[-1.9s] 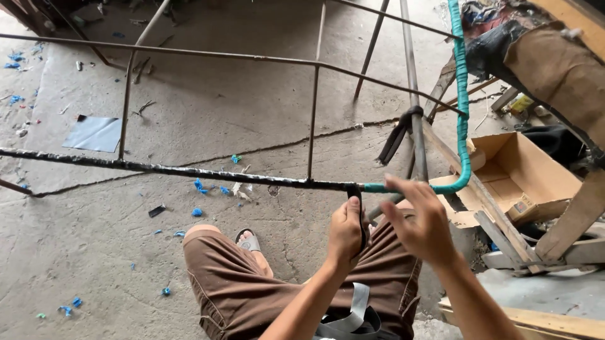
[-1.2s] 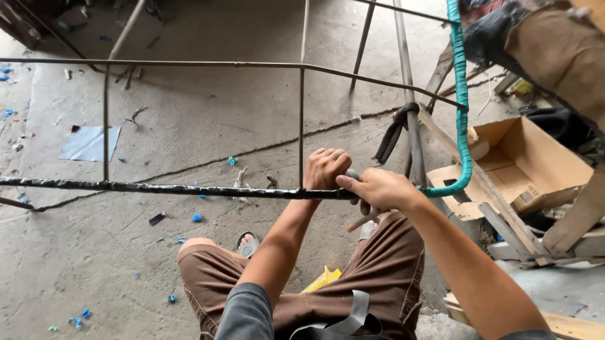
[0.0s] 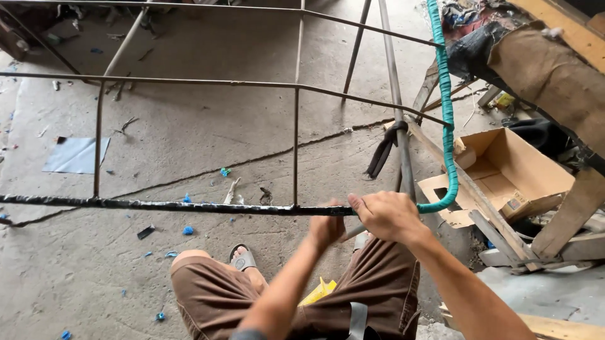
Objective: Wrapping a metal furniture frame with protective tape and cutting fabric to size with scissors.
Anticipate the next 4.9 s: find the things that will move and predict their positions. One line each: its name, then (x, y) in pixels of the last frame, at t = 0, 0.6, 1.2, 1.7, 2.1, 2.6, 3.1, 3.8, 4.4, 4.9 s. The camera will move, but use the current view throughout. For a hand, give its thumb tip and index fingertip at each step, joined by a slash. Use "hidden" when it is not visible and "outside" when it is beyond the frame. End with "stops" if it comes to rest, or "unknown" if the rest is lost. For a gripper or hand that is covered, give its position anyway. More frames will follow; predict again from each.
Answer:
short black fabric strip: (344, 212) (346, 207) (358, 225) (347, 204) hidden hidden hidden hidden hidden hidden
black and grey fabric strip: (357, 320) (357, 320) (357, 320) (357, 320) (357, 320) (376, 315) (362, 247) (359, 222) (353, 188) (356, 201)
left hand: (342, 212)/(339, 216) (339, 204)/(358, 220) (360, 235)/(368, 242) (348, 195)/(340, 196) (358, 292)/(340, 303) (353, 328)/(376, 308) (363, 260)/(376, 250) (365, 223)/(370, 243) (350, 188)/(345, 178) (357, 215)/(343, 198)
right hand: (349, 196)/(368, 221) (361, 210)/(350, 205) (361, 216)/(350, 211) (347, 193)/(358, 206) (355, 196)/(363, 202) (355, 215)/(353, 202) (365, 224)/(359, 205) (364, 210)/(360, 207) (365, 209)/(362, 192) (367, 209)/(361, 207)

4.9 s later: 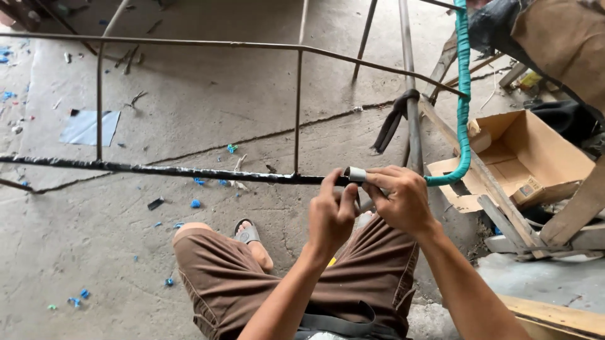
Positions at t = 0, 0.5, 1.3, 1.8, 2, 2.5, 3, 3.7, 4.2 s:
black and grey fabric strip: (355, 176) (353, 210) (359, 155) (369, 219) (363, 201) (364, 164) (383, 175) (380, 207) (367, 195)
left hand: (354, 189)/(341, 172) (349, 222)/(346, 259) (349, 149)/(345, 150) (371, 189)/(379, 206) (365, 207)/(380, 223) (365, 164)/(365, 161) (348, 186)/(362, 196) (389, 220)/(406, 236) (355, 204)/(365, 205)
right hand: (366, 184)/(360, 182) (365, 186)/(355, 178) (346, 171)/(364, 184) (358, 272)/(357, 265) (393, 198)/(394, 173) (362, 171)/(377, 192) (371, 186)/(371, 175) (367, 190)/(376, 214) (375, 183)/(386, 190)

